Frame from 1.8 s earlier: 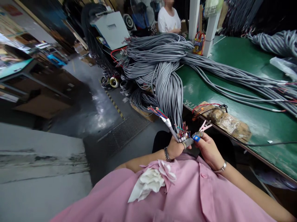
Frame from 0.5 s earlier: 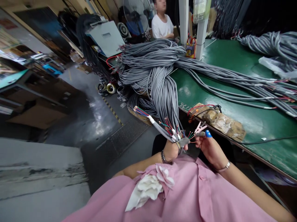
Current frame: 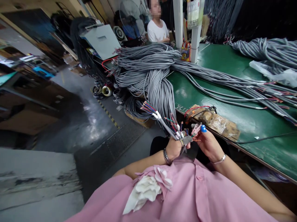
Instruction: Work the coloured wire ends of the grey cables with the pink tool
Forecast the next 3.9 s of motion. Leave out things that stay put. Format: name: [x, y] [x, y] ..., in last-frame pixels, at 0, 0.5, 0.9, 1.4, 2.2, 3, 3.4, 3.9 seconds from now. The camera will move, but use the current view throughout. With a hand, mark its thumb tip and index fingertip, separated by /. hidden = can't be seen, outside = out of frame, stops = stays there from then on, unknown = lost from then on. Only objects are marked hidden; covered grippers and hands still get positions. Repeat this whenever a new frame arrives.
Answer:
bunch of grey cables with coloured wire ends: [175, 134] [174, 137] [172, 138] [174, 135] [171, 138] [173, 137] [169, 140] [175, 138]
left hand: [191, 137]/[189, 146] [189, 140]/[187, 149] [188, 139]/[186, 148] [189, 136]/[189, 146] [187, 139]/[186, 146] [189, 136]/[185, 140] [186, 139]/[182, 145] [192, 137]/[188, 144]

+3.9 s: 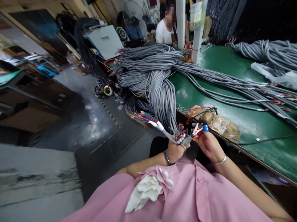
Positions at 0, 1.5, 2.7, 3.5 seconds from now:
left hand: [192, 137]/[189, 144] [193, 138]/[189, 146] [189, 143]/[186, 150] [187, 141]/[185, 148]
right hand: [204, 127]/[197, 129] [203, 125]/[192, 127] [189, 142]/[190, 141] [189, 141]/[190, 141]

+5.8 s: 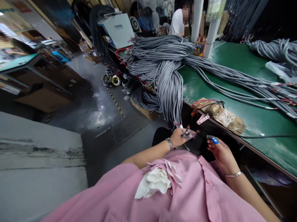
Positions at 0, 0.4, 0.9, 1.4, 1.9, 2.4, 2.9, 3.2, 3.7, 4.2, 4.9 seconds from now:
bunch of grey cables with coloured wire ends: [182, 131] [166, 124] [172, 127] [166, 121] [178, 124] [179, 127] [176, 122] [178, 122] [176, 121] [175, 123] [178, 124]
left hand: [194, 137]/[192, 135] [179, 129]/[184, 131] [185, 145]/[179, 144] [178, 126]/[184, 129] [191, 134]/[186, 137] [190, 137]/[188, 138] [189, 128]/[186, 135] [190, 132]/[187, 135] [188, 126]/[187, 132] [188, 126]/[188, 132] [191, 130]/[188, 136]
right hand: [213, 140]/[210, 139] [196, 143]/[193, 140] [180, 138]/[179, 132] [192, 139]/[192, 143] [191, 131]/[189, 133] [189, 129]/[190, 131] [191, 127]/[190, 130] [190, 128]/[190, 129] [191, 128]/[190, 129] [192, 128]/[192, 130] [191, 127]/[189, 128]

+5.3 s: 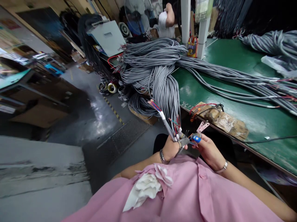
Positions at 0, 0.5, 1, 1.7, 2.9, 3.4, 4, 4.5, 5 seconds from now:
bunch of grey cables with coloured wire ends: [174, 134] [184, 127] [185, 128] [183, 128] [181, 131] [179, 132] [180, 132] [180, 133] [175, 136]
left hand: [189, 139]/[187, 147] [200, 139]/[194, 145] [201, 140]/[194, 146] [199, 136]/[196, 145] [196, 134]/[195, 145] [195, 137]/[193, 147] [195, 132]/[196, 141] [196, 136]/[195, 144] [192, 138]/[192, 145]
right hand: [195, 138]/[194, 138] [209, 124]/[201, 129] [210, 123]/[202, 127] [209, 122]/[198, 128] [210, 121]/[200, 124] [215, 121]/[200, 124] [209, 123]/[198, 128] [209, 122]/[200, 126] [208, 129]/[202, 133]

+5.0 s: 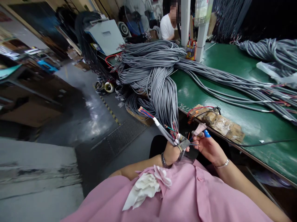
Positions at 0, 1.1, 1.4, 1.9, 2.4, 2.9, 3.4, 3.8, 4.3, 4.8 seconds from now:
bunch of grey cables with coloured wire ends: [173, 138] [175, 134] [178, 134] [177, 138] [176, 136] [176, 141] [171, 135] [176, 138] [174, 138] [170, 135]
left hand: [189, 141]/[189, 148] [190, 136]/[189, 146] [192, 137]/[191, 146] [193, 146]/[190, 152] [190, 143]/[189, 149] [190, 152]/[187, 154] [185, 139]/[186, 148] [190, 146]/[188, 150] [189, 144]/[186, 152] [185, 141]/[183, 148]
right hand: [205, 132]/[199, 136] [207, 127]/[197, 131] [206, 125]/[198, 127] [197, 141]/[195, 142] [195, 145]/[193, 144] [188, 144]/[188, 145] [190, 141]/[191, 144] [186, 140]/[187, 141] [188, 141]/[189, 143] [201, 133]/[196, 136]

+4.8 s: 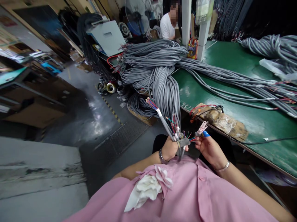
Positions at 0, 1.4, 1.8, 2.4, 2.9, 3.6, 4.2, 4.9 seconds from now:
bunch of grey cables with coloured wire ends: [173, 134] [179, 132] [179, 131] [181, 134] [182, 135] [180, 135] [177, 134] [179, 135]
left hand: [188, 139]/[187, 147] [195, 141]/[191, 147] [195, 137]/[193, 145] [197, 143]/[193, 151] [197, 147]/[194, 149] [196, 143]/[193, 150] [191, 138]/[190, 146] [194, 140]/[193, 149]
right hand: [204, 132]/[199, 134] [210, 125]/[201, 128] [207, 125]/[201, 129] [206, 131]/[198, 137] [198, 144]/[195, 141] [195, 140]/[196, 141] stops

